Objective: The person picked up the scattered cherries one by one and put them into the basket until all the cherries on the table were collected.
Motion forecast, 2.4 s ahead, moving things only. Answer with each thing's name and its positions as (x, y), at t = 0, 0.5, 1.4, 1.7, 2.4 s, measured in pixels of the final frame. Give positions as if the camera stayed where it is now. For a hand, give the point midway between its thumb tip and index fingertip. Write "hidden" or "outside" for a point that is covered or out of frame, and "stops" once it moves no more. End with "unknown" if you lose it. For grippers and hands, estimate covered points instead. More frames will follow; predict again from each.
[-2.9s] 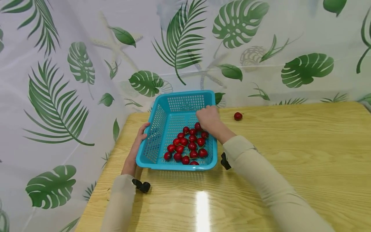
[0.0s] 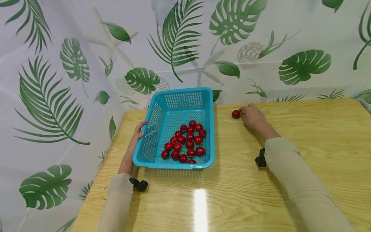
red cherry: (236, 114) (231, 101) (186, 116) (190, 119) (191, 124)
right hand: (242, 113) (239, 105) (200, 116) (199, 121) (200, 122)

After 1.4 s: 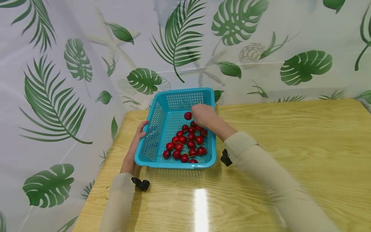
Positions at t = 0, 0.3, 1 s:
red cherry: (188, 116) (191, 119) (192, 124)

